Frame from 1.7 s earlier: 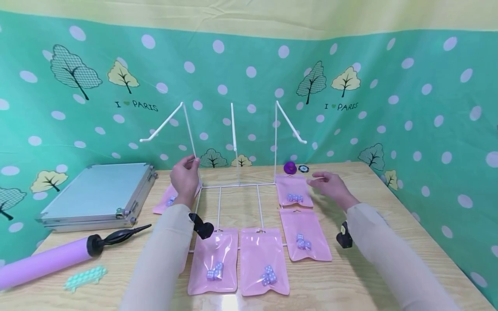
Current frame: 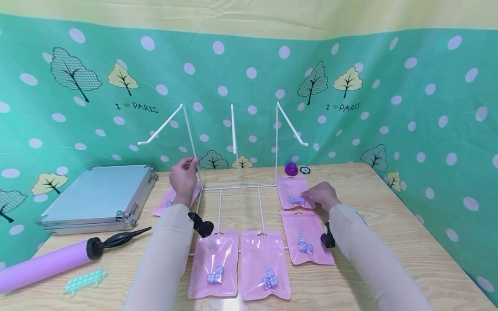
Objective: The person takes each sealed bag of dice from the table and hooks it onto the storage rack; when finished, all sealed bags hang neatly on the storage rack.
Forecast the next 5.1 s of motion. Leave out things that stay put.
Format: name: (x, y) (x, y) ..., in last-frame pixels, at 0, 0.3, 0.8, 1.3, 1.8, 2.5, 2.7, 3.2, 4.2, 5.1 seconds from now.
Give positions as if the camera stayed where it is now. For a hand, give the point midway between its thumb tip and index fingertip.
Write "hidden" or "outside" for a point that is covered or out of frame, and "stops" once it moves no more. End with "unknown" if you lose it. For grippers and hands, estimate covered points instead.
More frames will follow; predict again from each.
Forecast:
pink sealed bag of dice: (295, 194) (296, 192) (297, 190) (298, 188) (300, 183) (303, 176) (302, 176) (301, 190) (302, 181) (291, 162)
right hand: (304, 199) (305, 195) (307, 189) (305, 187) (308, 180) (313, 171) (313, 172) (315, 186) (317, 174) (303, 156)

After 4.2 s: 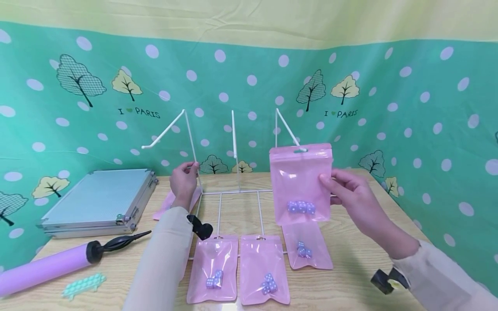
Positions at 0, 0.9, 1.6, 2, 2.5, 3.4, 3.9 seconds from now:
pink sealed bag of dice: (301, 184) (290, 165) (285, 157) (283, 153) (281, 147) (279, 139) (278, 137)
right hand: (316, 178) (302, 160) (296, 152) (294, 149) (290, 145) (288, 137) (289, 137)

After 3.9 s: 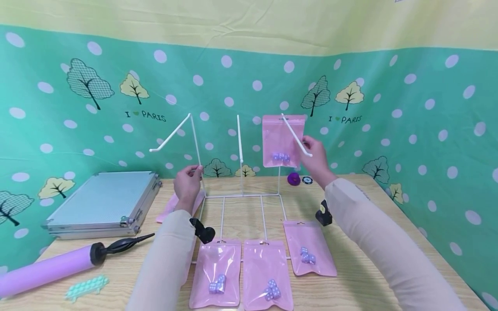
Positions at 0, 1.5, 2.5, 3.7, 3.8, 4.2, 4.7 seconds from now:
pink sealed bag of dice: (309, 248) (309, 248) (310, 247) (311, 239) (311, 237) (315, 224) (314, 213)
right hand: (294, 141) (309, 184) (307, 229) (317, 219) (318, 215) (322, 202) (324, 192)

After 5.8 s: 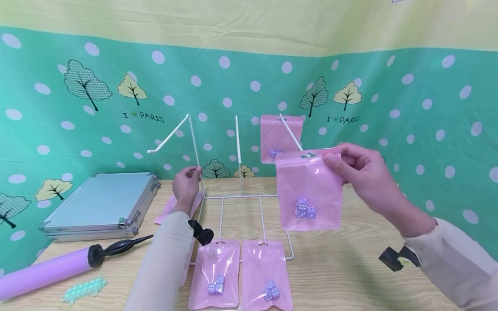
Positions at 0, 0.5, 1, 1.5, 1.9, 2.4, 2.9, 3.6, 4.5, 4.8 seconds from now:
pink sealed bag of dice: (310, 190) (304, 188) (301, 179) (296, 171) (292, 163) (288, 158) (285, 152) (282, 145) stops
right hand: (323, 162) (314, 159) (310, 154) (306, 146) (301, 140) (297, 133) (294, 129) stops

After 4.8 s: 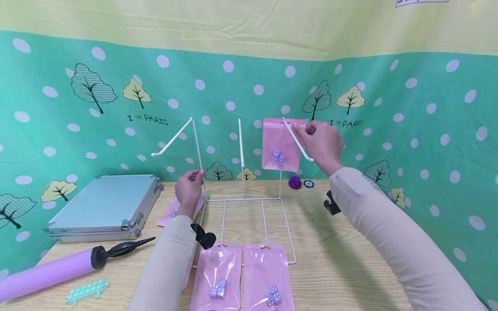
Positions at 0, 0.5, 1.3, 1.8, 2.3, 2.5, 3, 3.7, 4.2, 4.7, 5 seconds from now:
pink sealed bag of dice: (268, 280) (268, 280) (268, 280) (268, 280) (268, 279) (267, 279) (269, 273) (276, 252) (279, 238) (263, 230) (251, 224)
right hand: (297, 131) (302, 134) (284, 203) (276, 241) (271, 256) (272, 259) (276, 254) (287, 233) (284, 220) (271, 206) (261, 197)

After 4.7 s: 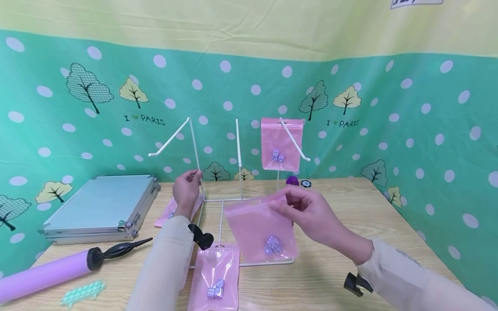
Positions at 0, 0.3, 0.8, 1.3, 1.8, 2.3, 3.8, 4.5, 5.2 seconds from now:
pink sealed bag of dice: (261, 230) (248, 223) (240, 208) (243, 201) (240, 184) (239, 170) (237, 150) (235, 144) (235, 145)
right hand: (268, 206) (258, 197) (253, 176) (252, 171) (252, 162) (249, 147) (247, 132) (251, 133) (252, 157)

